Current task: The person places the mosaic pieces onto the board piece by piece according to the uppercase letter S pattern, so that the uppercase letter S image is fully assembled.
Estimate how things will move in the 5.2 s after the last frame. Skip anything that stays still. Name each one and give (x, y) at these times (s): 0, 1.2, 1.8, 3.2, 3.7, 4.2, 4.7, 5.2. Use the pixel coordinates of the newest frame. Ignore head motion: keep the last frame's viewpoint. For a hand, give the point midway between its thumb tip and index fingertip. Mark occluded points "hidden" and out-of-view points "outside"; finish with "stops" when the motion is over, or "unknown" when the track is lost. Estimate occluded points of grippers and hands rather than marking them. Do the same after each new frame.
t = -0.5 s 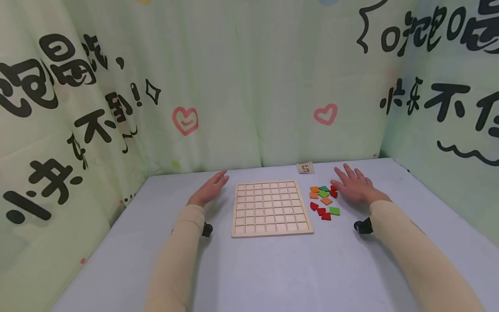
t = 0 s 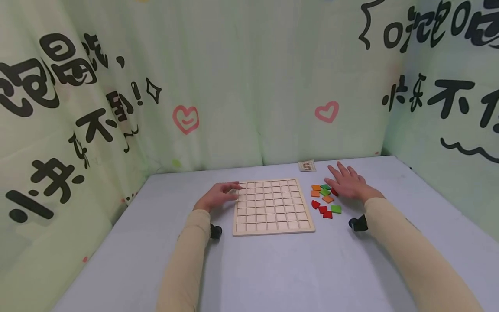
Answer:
red quarter-round mosaic piece: (336, 186) (336, 186) (335, 186) (333, 186) (332, 186) (315, 179) (287, 182) (272, 187)
right hand: (332, 174) (335, 186) (340, 186) (336, 186) (336, 186) (320, 180) (292, 181) (279, 186)

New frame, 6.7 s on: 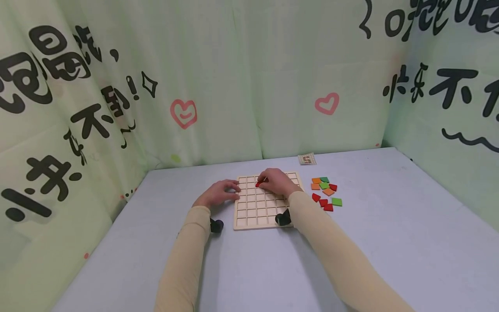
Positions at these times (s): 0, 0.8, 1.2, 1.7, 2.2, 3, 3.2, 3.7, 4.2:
right hand: (265, 183) (266, 183) (267, 183) (284, 175) (307, 174) (321, 179) (321, 179) (319, 179) (317, 179)

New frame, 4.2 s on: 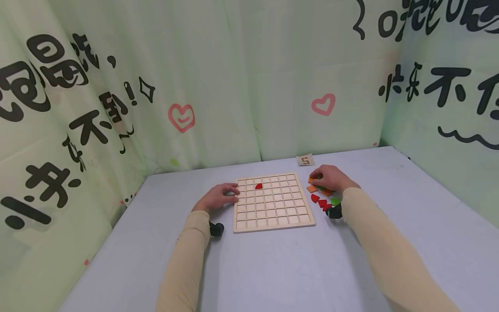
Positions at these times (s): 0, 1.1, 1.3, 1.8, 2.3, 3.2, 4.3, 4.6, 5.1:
orange square mosaic piece: (312, 180) (290, 177) (286, 177) (276, 180) (271, 184) (267, 185) stops
right hand: (316, 179) (294, 177) (289, 178) (280, 181) (275, 183) (272, 183) stops

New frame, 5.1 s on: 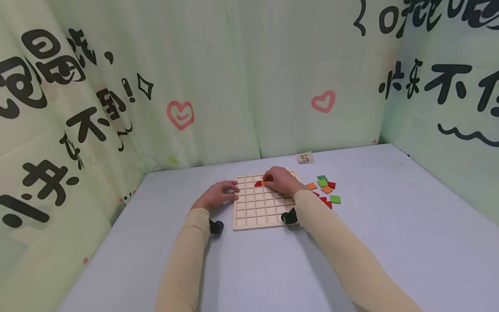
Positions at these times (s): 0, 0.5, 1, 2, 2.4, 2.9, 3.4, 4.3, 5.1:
red quarter-round mosaic piece: (331, 185) (331, 185) (331, 185) (331, 185) (331, 185) (331, 184) (329, 181) (336, 176) (335, 173)
right hand: (271, 181) (280, 176) (305, 170) (332, 174) (337, 179) (336, 183) (332, 180) (338, 177) (336, 176)

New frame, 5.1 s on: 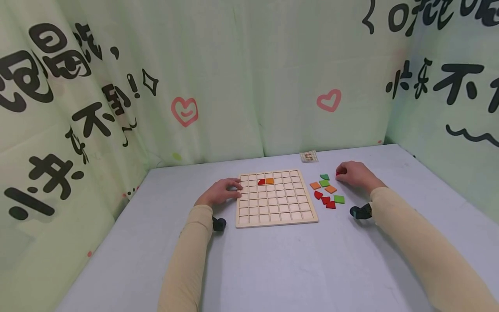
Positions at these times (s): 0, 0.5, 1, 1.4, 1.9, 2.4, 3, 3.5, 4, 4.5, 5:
red quarter-round mosaic piece: (339, 172) (322, 168) (292, 169) (284, 172) (279, 177) stops
right hand: (340, 176) (324, 171) (296, 170) (288, 173) (283, 178) (282, 179) (282, 179) (282, 180) (289, 176) (316, 172) (330, 176)

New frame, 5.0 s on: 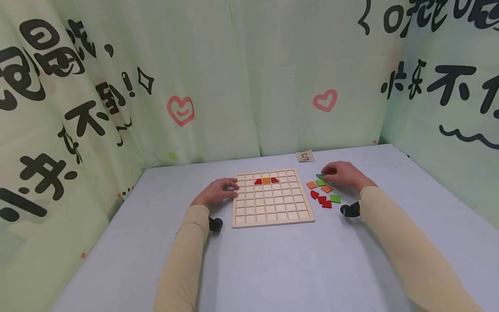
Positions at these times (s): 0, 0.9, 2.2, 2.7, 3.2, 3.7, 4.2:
light green square mosaic piece: (320, 183) (319, 181) (314, 175) (304, 174) (296, 172) (284, 175) (272, 179)
right hand: (327, 176) (323, 180) (318, 175) (307, 174) (299, 173) (288, 174) (277, 178)

